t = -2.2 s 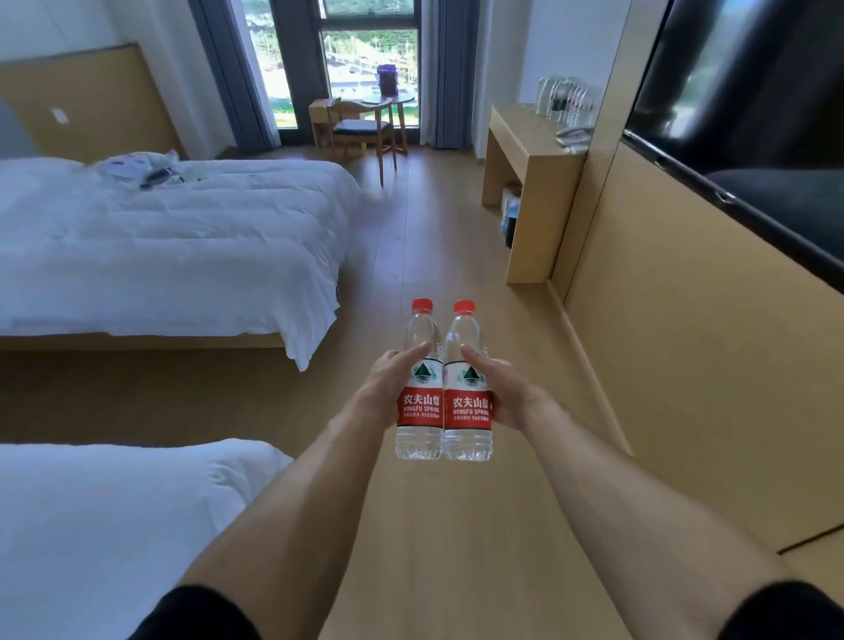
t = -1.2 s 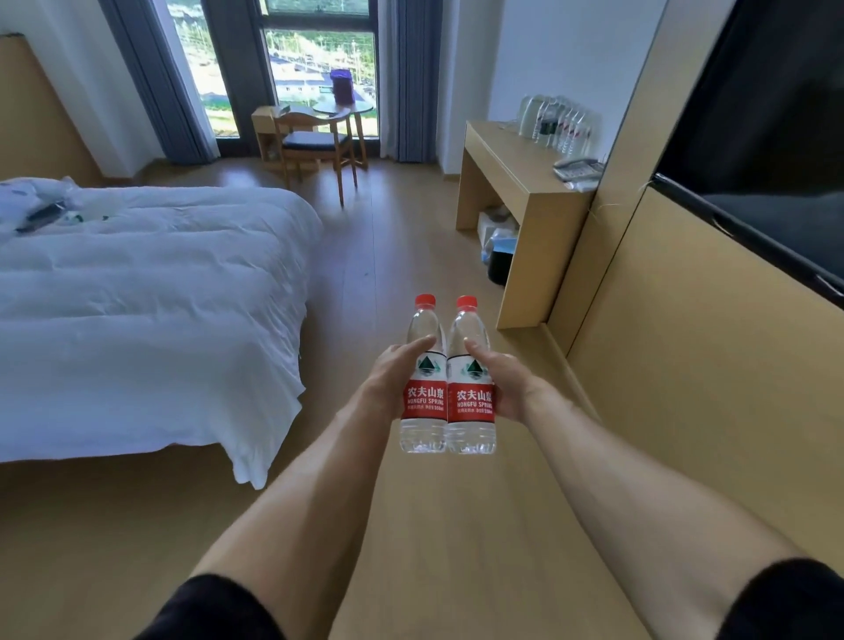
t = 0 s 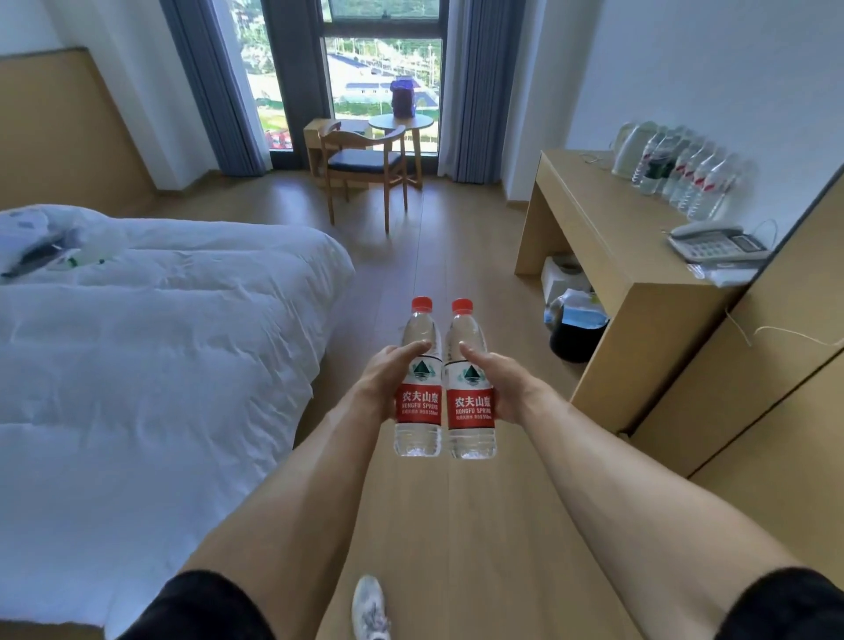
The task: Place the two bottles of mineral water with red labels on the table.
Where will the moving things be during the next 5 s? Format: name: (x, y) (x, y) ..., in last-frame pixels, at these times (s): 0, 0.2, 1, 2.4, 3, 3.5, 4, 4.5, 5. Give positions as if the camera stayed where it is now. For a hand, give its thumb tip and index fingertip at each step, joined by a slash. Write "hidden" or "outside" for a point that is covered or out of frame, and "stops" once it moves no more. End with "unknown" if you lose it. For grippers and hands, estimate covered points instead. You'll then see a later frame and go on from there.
red-label water bottle with red cap: (419, 383) (421, 337) (443, 233) (528, 152) (565, 146) (613, 150) (641, 160) (648, 162) (644, 152)
red-label water bottle with red cap: (470, 384) (469, 339) (469, 236) (544, 155) (579, 151) (624, 155) (650, 164) (658, 174) (653, 162)
left hand: (435, 345)/(424, 353) (436, 306)/(427, 315) (454, 211)/(447, 221) (538, 136)/(535, 147) (577, 130)/(573, 143) (625, 137)/(626, 146) (641, 158)/(652, 157) (647, 164)/(659, 156) (656, 143)/(674, 135)
right hand: (454, 347)/(447, 365) (457, 307)/(455, 323) (469, 212)/(457, 228) (543, 139)/(542, 152) (580, 136)/(581, 148) (627, 140)/(634, 151) (644, 160)/(663, 161) (650, 169)/(672, 173) (658, 156)/(672, 153)

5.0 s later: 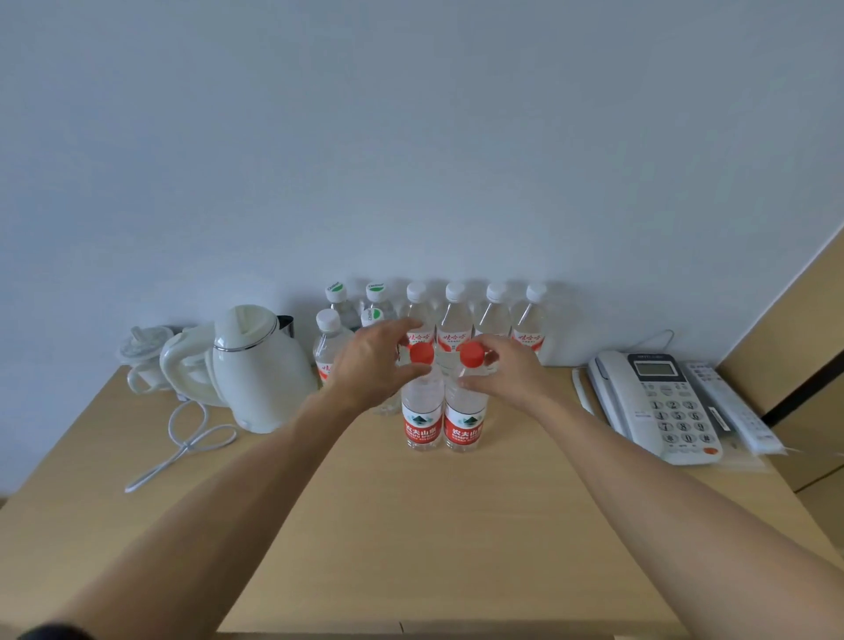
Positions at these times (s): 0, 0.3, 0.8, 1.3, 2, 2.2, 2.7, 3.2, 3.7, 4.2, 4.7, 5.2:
red-label water bottle with red cap: (422, 400) (421, 399) (418, 370) (418, 364) (416, 367) (416, 365) (416, 366) (418, 366) (418, 367) (418, 367) (418, 379) (418, 379)
red-label water bottle with red cap: (466, 399) (467, 400) (468, 401) (467, 398) (456, 365) stops
left hand: (427, 368)/(418, 326) (430, 370)/(422, 352) (426, 340)/(418, 328) (423, 334)/(415, 318) (423, 332)/(416, 320) (422, 332)/(416, 322) (422, 327)/(413, 318) (422, 325)/(413, 318) (425, 331)/(415, 321) (423, 331)/(411, 320) (433, 266)/(415, 260) (509, 273)/(501, 264)
right hand: (455, 382)/(463, 355) (461, 381)/(468, 359) (462, 383)/(468, 363) (462, 385)/(468, 358) (456, 345)/(459, 324) (456, 343)/(460, 319) (453, 340)/(464, 324) (453, 339)/(462, 321) (453, 341)/(462, 322) (459, 343)/(466, 323) (503, 321)/(505, 300) (592, 318)/(616, 303)

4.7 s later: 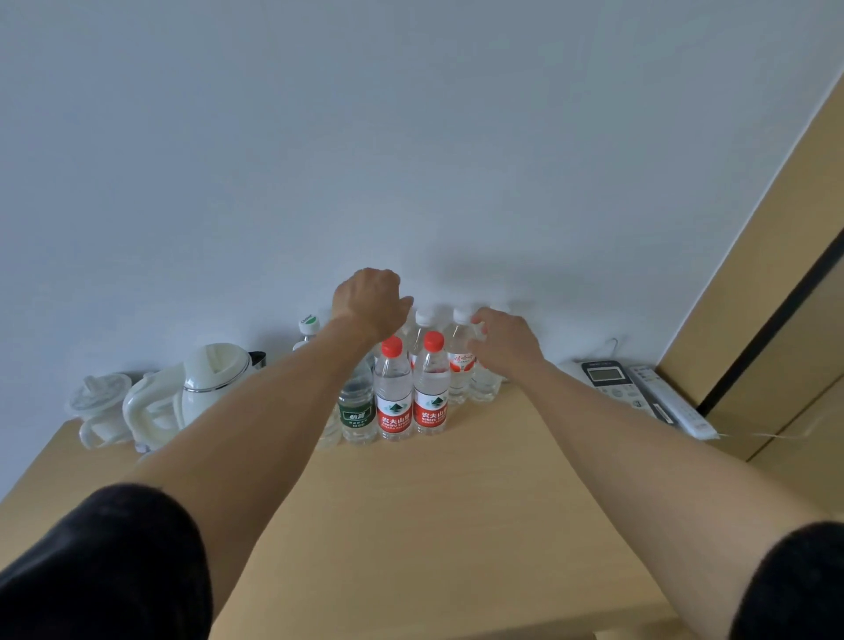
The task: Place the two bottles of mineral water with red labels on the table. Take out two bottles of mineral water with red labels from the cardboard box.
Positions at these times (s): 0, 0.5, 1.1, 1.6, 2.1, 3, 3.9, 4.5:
left hand: (405, 293)/(387, 289) (475, 295)/(466, 288) (756, 372)/(731, 357) outside outside outside outside outside
right hand: (473, 340)/(472, 321) (551, 330)/(569, 316) (831, 425)/outside outside unknown

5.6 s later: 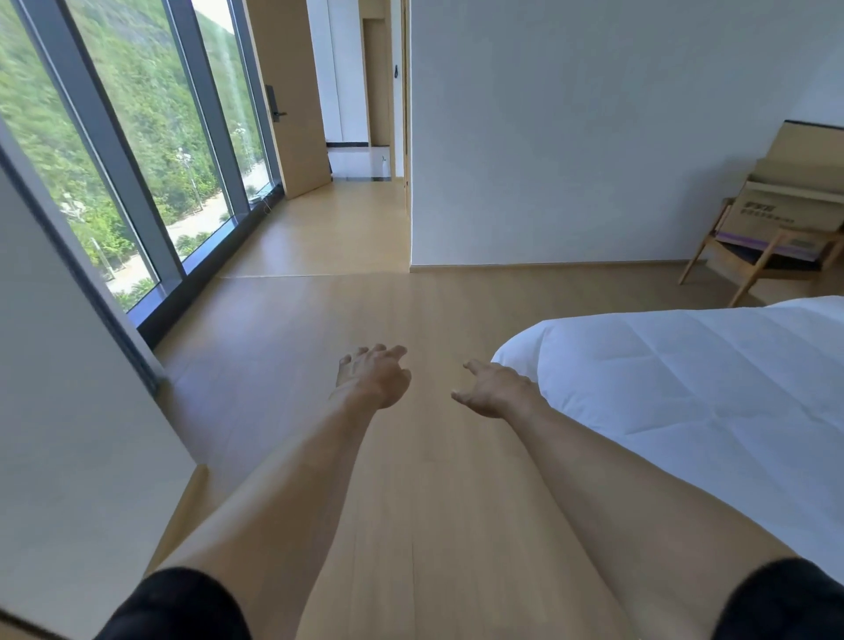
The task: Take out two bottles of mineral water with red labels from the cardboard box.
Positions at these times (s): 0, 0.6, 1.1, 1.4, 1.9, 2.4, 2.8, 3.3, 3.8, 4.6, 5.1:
left hand: (405, 366)/(402, 345) (417, 259)/(421, 250) (431, 229)/(436, 224) (442, 202)/(445, 199) (483, 191)/(486, 189) (517, 174)/(524, 174) (554, 175)/(561, 174) (612, 168)/(618, 169) (668, 172)/(673, 175) (743, 175)/(749, 176) (799, 168)/(804, 168)
right hand: (453, 388)/(466, 364) (446, 277)/(461, 267) (459, 244)/(470, 240) (465, 219)/(475, 214) (498, 204)/(509, 202) (530, 186)/(543, 185) (568, 186)/(583, 188) (625, 179)/(640, 179) (679, 180)/(694, 182) (755, 177)/(771, 180) (809, 171)/(823, 174)

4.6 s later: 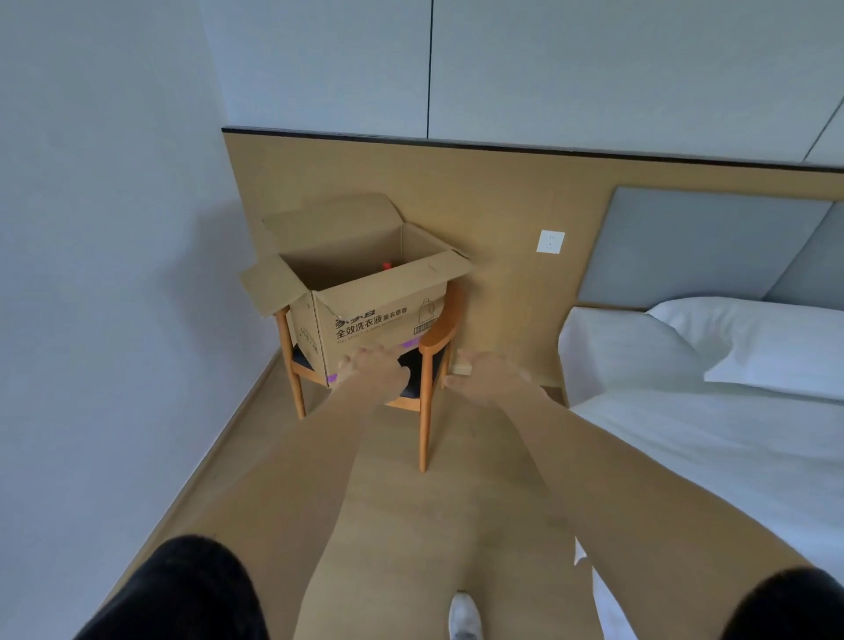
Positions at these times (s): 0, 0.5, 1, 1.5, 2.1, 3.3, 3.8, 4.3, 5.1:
red-label water bottle with red cap: hidden hidden hidden (348, 307) (348, 307) hidden (364, 297) (366, 307) (362, 246)
red-label water bottle with red cap: (386, 267) (386, 267) (386, 267) (386, 267) (387, 262) (387, 279) (386, 292) (389, 306) (391, 256)
left hand: (396, 369)/(397, 355) (423, 266)/(418, 257) (394, 236)/(388, 232) (358, 230)/(353, 230) (356, 294)/(343, 295) (361, 301)/(356, 304) (368, 303)/(360, 301) (368, 320)/(364, 311) (367, 253)/(362, 250)
right hand: (445, 376)/(460, 352) (448, 270)/(456, 260) (424, 237)/(429, 227) (396, 235)/(400, 230) (385, 255)/(386, 251) (390, 274)/(387, 270) (387, 289)/(382, 284) (396, 305)/(381, 298) (391, 248)/(384, 246)

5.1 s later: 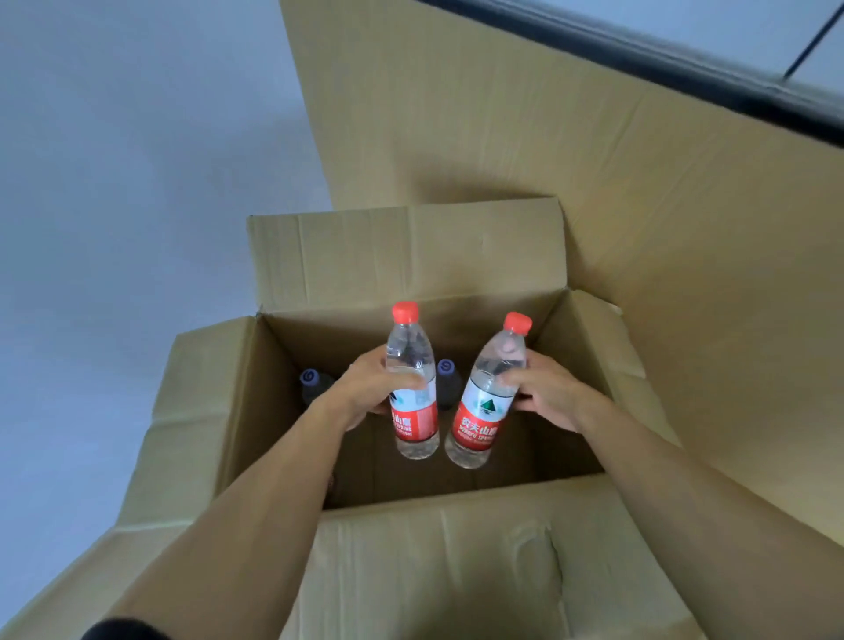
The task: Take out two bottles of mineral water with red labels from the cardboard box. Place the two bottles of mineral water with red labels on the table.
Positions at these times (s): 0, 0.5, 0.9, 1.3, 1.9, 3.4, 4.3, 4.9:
red-label water bottle with red cap: (413, 384) (399, 350) (395, 339) (389, 339) (200, 563) hidden hidden hidden
red-label water bottle with red cap: (487, 393) (488, 344) (473, 332) (452, 322) (283, 450) hidden hidden hidden
left hand: (426, 388)/(423, 364) (419, 306)/(419, 327) (419, 309)/(397, 304) (394, 303)/(387, 304) (170, 509)/(195, 495) unknown
right hand: (493, 386)/(483, 361) (490, 293)/(467, 317) (470, 271)/(444, 303) (444, 266)/(417, 301) (229, 414)/(222, 460) unknown

